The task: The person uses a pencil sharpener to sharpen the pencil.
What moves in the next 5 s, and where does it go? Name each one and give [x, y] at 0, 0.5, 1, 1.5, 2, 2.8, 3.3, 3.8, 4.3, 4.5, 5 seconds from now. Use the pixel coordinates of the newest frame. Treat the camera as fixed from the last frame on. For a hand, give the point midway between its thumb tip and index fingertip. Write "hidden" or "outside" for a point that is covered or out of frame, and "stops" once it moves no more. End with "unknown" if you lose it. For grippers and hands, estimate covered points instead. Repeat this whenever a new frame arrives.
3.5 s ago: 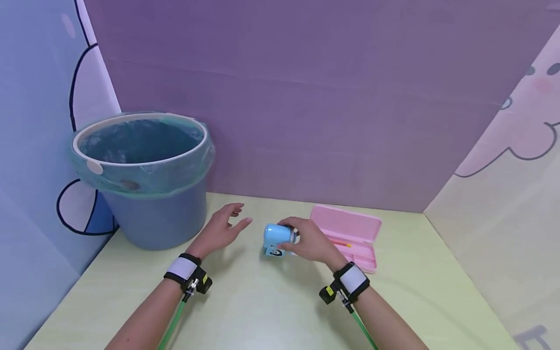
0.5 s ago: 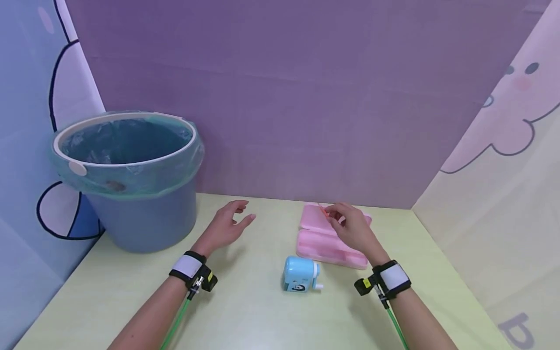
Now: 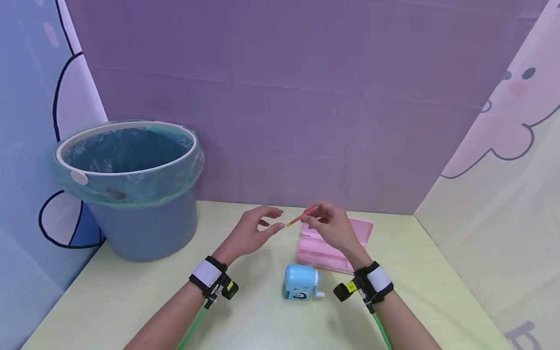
blue hand-crank pencil sharpener: [301, 281] [301, 281] [301, 281] [300, 279] [299, 279] [291, 277] [285, 277] [282, 276] [281, 277] [288, 275] [288, 277]
red-orange pencil: [302, 216] [286, 223] [266, 240] [263, 270] [265, 274] [264, 271] [266, 271] [264, 271] hidden hidden hidden
left hand: [280, 217] [281, 226] [261, 244] [257, 270] [261, 272] [261, 269] [265, 269] [262, 268] [274, 261] [284, 274] [280, 278]
right hand: [301, 215] [284, 222] [295, 231] [296, 266] [294, 270] [286, 268] [280, 267] [277, 266] [296, 266] [298, 280] [298, 290]

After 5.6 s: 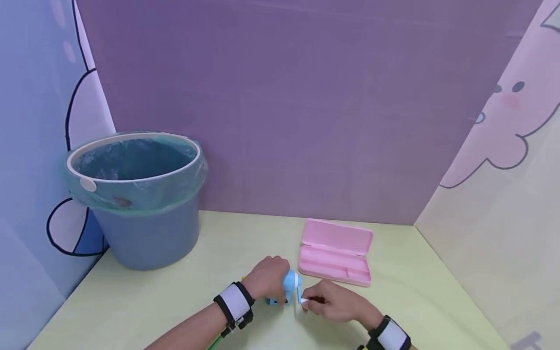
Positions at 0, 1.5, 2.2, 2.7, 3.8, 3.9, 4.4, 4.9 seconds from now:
right hand: [302, 300] [303, 277] [303, 269] [303, 265] [298, 266] [298, 266] [298, 273] [299, 283]

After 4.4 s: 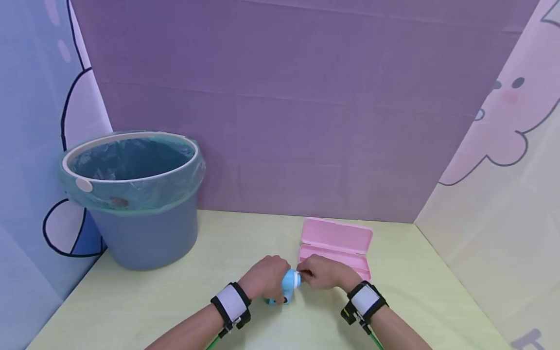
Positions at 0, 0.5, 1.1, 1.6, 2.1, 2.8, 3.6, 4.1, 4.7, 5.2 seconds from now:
right hand: [297, 273] [299, 283] [300, 292] [300, 296] [301, 300] [303, 299] [302, 296] [303, 294] [303, 289] [304, 282]

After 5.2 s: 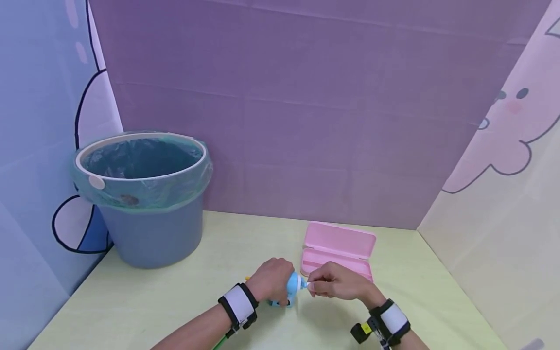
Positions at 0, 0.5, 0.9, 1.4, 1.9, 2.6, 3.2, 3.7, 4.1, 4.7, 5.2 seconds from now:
right hand: [307, 284] [307, 278] [307, 273] [306, 270] [307, 268] [306, 266] [307, 265] [307, 265] [306, 266] [303, 269] [302, 275]

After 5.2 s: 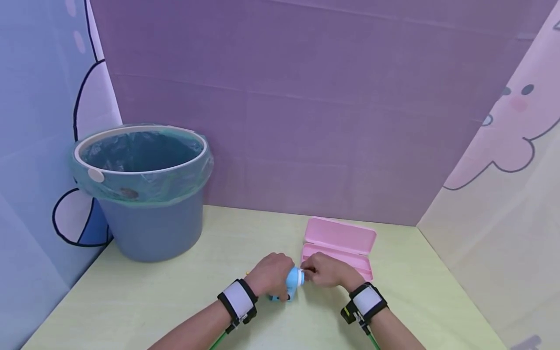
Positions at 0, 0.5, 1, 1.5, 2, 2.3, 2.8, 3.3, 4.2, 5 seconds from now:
right hand: [302, 270] [303, 272] [304, 279] [303, 287] [302, 291] [303, 294] [304, 298] [304, 298] [305, 298] [307, 292]

